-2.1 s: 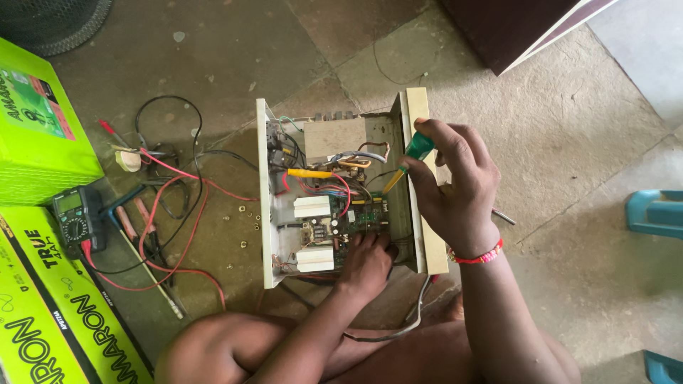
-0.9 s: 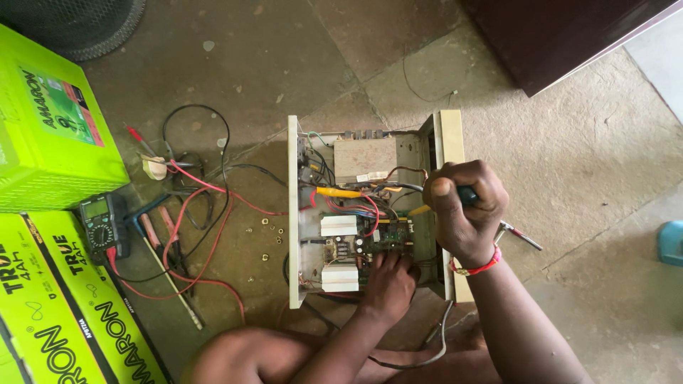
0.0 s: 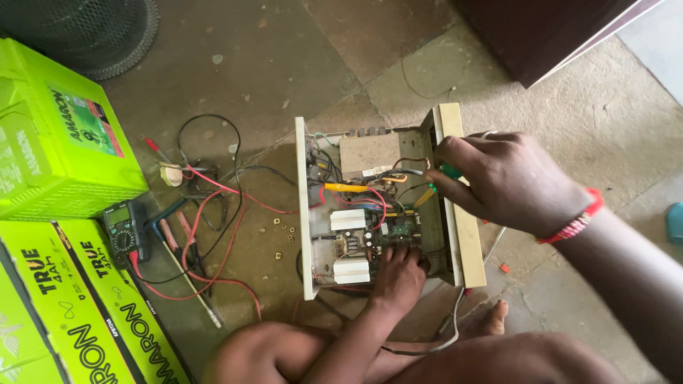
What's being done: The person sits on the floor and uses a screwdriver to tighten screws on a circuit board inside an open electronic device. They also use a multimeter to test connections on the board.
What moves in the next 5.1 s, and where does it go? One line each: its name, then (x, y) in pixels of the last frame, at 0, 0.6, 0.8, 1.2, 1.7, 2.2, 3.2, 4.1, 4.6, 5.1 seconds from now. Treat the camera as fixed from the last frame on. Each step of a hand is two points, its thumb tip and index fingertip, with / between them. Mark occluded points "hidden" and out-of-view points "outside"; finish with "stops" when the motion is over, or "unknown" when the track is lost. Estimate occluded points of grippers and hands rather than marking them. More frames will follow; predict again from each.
green-handled screwdriver with yellow shaft: (440, 181) (454, 190) (443, 196) (442, 197) (440, 199) (438, 201) (434, 205) (438, 197) stops
right hand: (431, 181)/(450, 164) (485, 201)/(478, 185) (454, 218)/(437, 184) (439, 207)/(420, 194) (441, 198)/(442, 181) (438, 211)/(424, 180) (450, 203)/(451, 186) (453, 204)/(431, 176) (444, 204)/(435, 177) (449, 209)/(469, 182)

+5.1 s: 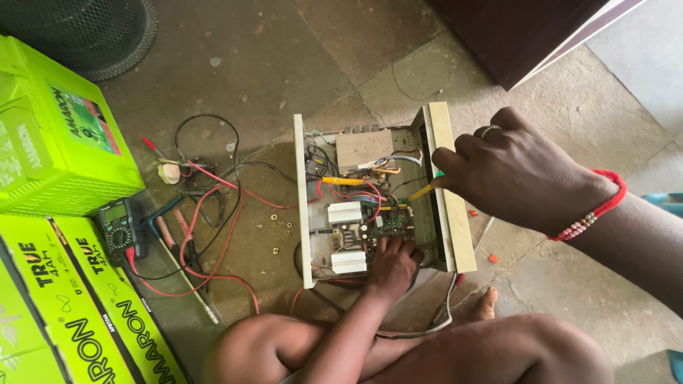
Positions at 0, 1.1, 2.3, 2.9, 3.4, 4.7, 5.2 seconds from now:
left hand: (414, 260)/(417, 258) (412, 265)/(412, 265) (412, 268)/(409, 276) (413, 265)/(414, 265) stops
right hand: (443, 192)/(461, 167) (453, 197)/(458, 163) (458, 195)/(461, 160) (449, 196)/(448, 165) (461, 194)/(447, 169) (455, 189)/(453, 165) (444, 191)/(446, 161)

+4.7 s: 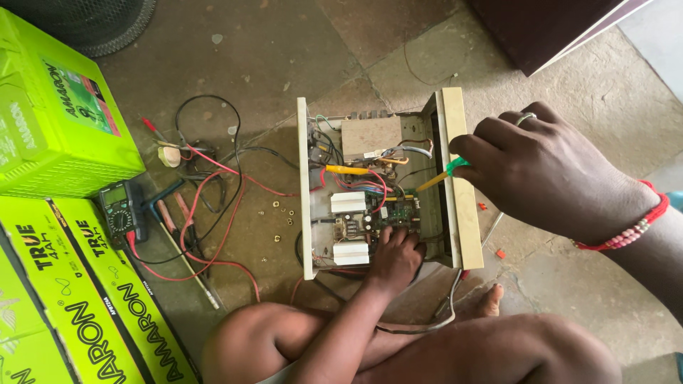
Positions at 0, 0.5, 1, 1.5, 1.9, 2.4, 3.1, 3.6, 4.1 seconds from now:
green-handled screwdriver with yellow shaft: (449, 171) (449, 168) (457, 170) (463, 174) (455, 174) (466, 173) (473, 170) (454, 179) (462, 186)
left hand: (416, 255)/(414, 257) (417, 256)/(417, 256) (415, 256)/(412, 258) (420, 257)/(420, 256) (413, 271)/(405, 272) (240, 242)/(238, 238) (244, 248)/(242, 244) (426, 313)/(421, 310) (457, 219)/(462, 207)
right hand: (465, 183)/(464, 157) (454, 184)/(458, 152) (451, 175)/(466, 150) (461, 170)/(480, 144) (458, 163)/(476, 148) (480, 176)/(492, 170) (493, 171)/(504, 172) (460, 178)/(481, 166) (453, 191)/(471, 172)

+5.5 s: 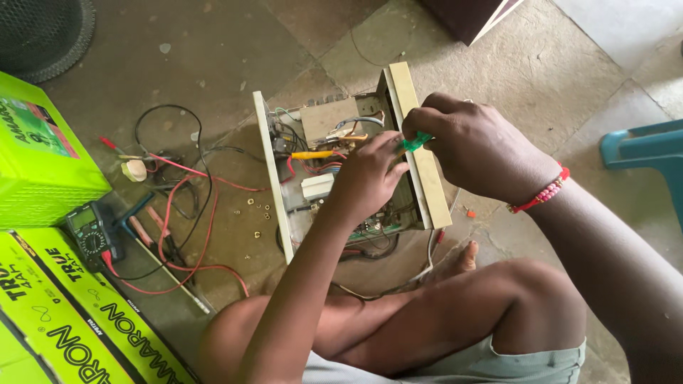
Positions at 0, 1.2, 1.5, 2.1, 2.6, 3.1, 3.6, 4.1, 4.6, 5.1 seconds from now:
left hand: (406, 163)/(403, 136) (403, 156)/(394, 148) (401, 161)/(408, 139) (405, 160)/(403, 146) (407, 156)/(396, 149) (403, 160)/(403, 148) (410, 159)/(404, 151) (403, 158)/(400, 151) (402, 159)/(404, 147) (402, 158)/(397, 153)
right hand: (429, 145)/(412, 135) (403, 149)/(412, 105) (415, 148)/(415, 98) (413, 142)/(414, 98) (409, 137)/(413, 92) (417, 151)/(417, 94) (420, 145)/(412, 93) (414, 148)/(412, 88) (422, 131)/(417, 88) (408, 150)/(402, 95)

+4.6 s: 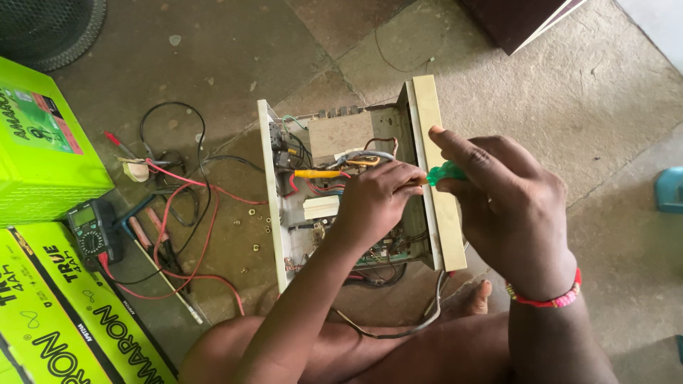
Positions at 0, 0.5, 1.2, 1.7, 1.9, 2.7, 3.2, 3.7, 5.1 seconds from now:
green-handled screwdriver with yellow shaft: (434, 176) (426, 185) (423, 182) (412, 181) (414, 179) (418, 179) (415, 184) (420, 181) (265, 257)
left hand: (416, 190)/(419, 178) (417, 189)/(410, 184) (411, 190)/(416, 182) (408, 188)/(397, 186) (412, 190)/(401, 181) (417, 191)/(405, 183) (409, 195)/(405, 184) (417, 194)/(414, 179) (399, 260)/(394, 241)
right hand: (439, 179)/(434, 132) (419, 202)/(414, 140) (421, 191)/(401, 148) (404, 202)/(404, 134) (414, 191)/(406, 132) (417, 182)/(408, 144) (423, 204)/(418, 139) (418, 186)/(418, 145) (486, 221)/(474, 191)

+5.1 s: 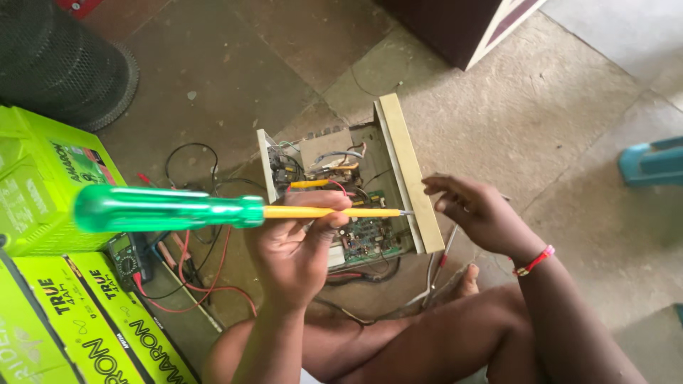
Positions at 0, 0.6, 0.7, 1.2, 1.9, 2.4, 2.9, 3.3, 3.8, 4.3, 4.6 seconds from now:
green-handled screwdriver with yellow shaft: (243, 211) (256, 253) (255, 252) (247, 256) (223, 260) (219, 258) (224, 254) (224, 251) (242, 244) (252, 244) (250, 249)
left hand: (344, 213)/(338, 199) (309, 246)/(302, 238) (304, 249)/(297, 241) (285, 253)/(280, 245) (254, 254)/(252, 247) (252, 253)/(250, 245) (255, 252)/(253, 245) (256, 250)/(253, 243) (272, 247)/(269, 239) (287, 248)/(284, 241) (291, 254)/(289, 245)
right hand: (439, 204)/(427, 180) (433, 213)/(428, 203) (412, 220)/(407, 214) (395, 217)/(401, 215) (401, 209)/(407, 211) (407, 208)/(407, 205) (407, 209)/(408, 207) (409, 210)/(410, 211) (394, 211)/(398, 213) (479, 199)/(483, 195) (480, 227)/(483, 224)

